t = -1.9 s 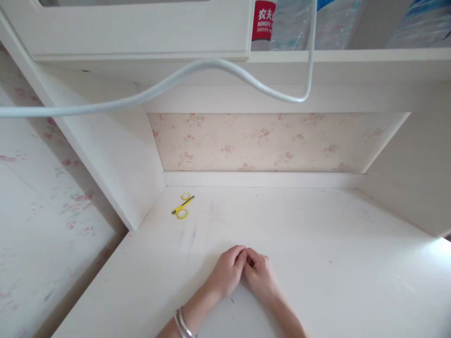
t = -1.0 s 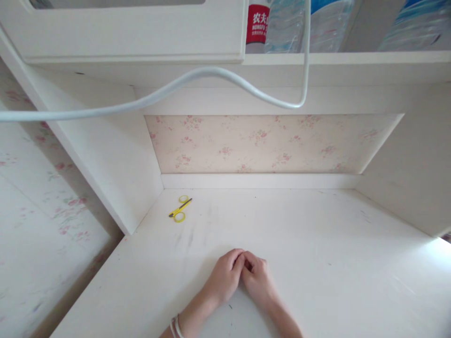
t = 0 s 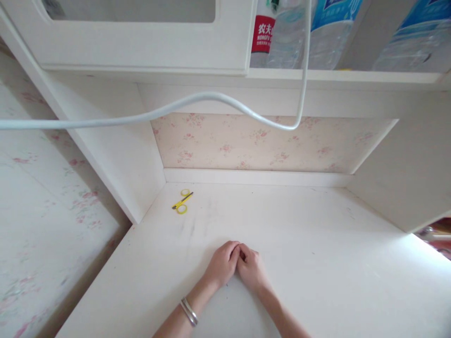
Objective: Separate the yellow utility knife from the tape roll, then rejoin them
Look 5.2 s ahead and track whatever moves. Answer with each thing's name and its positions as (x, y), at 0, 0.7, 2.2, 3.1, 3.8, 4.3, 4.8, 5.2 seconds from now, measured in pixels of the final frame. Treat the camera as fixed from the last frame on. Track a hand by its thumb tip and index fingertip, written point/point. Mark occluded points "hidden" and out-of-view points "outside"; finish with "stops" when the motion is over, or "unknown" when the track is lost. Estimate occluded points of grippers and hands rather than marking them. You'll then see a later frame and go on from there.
yellow utility knife: (183, 201) (185, 198) (237, 249) (237, 262) stops
yellowish tape roll: (185, 192) (186, 192) (226, 239) (243, 253) (249, 253) stops
yellowish tape roll: (182, 208) (182, 209) (247, 257) (251, 258) (251, 257) (249, 260) stops
left hand: (239, 247)/(246, 248) (181, 204)/(188, 194) (242, 259)/(238, 246) (242, 261)/(240, 237) (223, 257)/(224, 253) (222, 258)/(225, 255) stops
right hand: (240, 255)/(235, 256) (238, 255)/(233, 254) (252, 268)/(245, 258) (252, 268)/(252, 248) (249, 262)/(252, 248) (247, 265)/(251, 248) stops

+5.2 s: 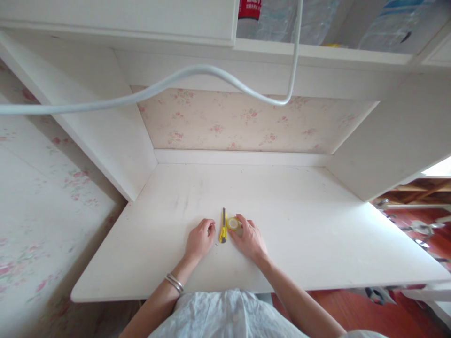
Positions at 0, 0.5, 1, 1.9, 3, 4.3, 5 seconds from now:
yellow utility knife: (223, 226) (223, 226) (223, 226) (223, 222) (225, 224) (276, 221) (276, 221)
yellowish tape roll: (233, 223) (233, 223) (233, 223) (236, 222) (286, 215) stops
yellowish tape roll: (234, 225) (234, 225) (234, 225) (237, 224) (285, 219) stops
left hand: (212, 227)/(215, 225) (212, 226)/(215, 225) (217, 225)/(217, 228) (225, 230)/(221, 235) (225, 232)/(221, 238) (260, 227)/(254, 236) (226, 219)/(225, 231)
right hand: (233, 231)/(236, 216) (234, 231)/(237, 217) (234, 231)/(237, 216) (237, 231)/(239, 217) (284, 219)/(294, 212) (305, 224)/(306, 223) (229, 220)/(229, 231)

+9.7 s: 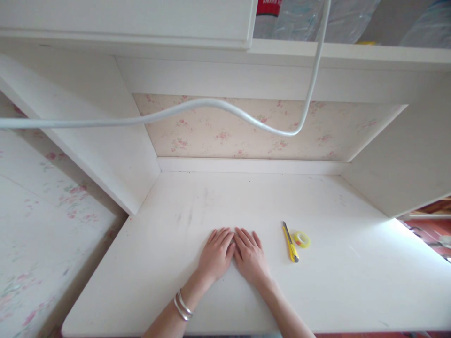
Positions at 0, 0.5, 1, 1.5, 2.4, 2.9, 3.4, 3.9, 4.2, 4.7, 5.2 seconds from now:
yellow utility knife: (290, 242) (290, 242) (290, 242) (290, 242) (290, 242) (235, 241) (208, 241) (195, 223) stops
yellowish tape roll: (301, 238) (301, 238) (301, 238) (301, 238) (299, 237) (242, 235) (220, 246) (198, 226) (193, 210) (201, 210) (201, 210)
yellowish tape roll: (299, 240) (299, 240) (299, 240) (299, 240) (298, 240) (241, 238) (222, 249) (200, 230) (200, 230) (200, 230) (198, 233)
left hand: (233, 245)/(237, 234) (234, 245)/(237, 234) (233, 245)/(237, 234) (233, 245)/(237, 234) (232, 248)/(237, 239) (239, 256)/(243, 239) (221, 254)/(226, 241) (202, 232)/(203, 219) (198, 215)/(196, 210) (199, 223)/(202, 208) (196, 232)/(205, 212)
right hand: (236, 246)/(232, 234) (236, 246)/(232, 234) (236, 246)/(231, 234) (237, 246)/(232, 234) (302, 243)/(305, 233) (245, 247)/(244, 232) (235, 254)/(228, 247) stops

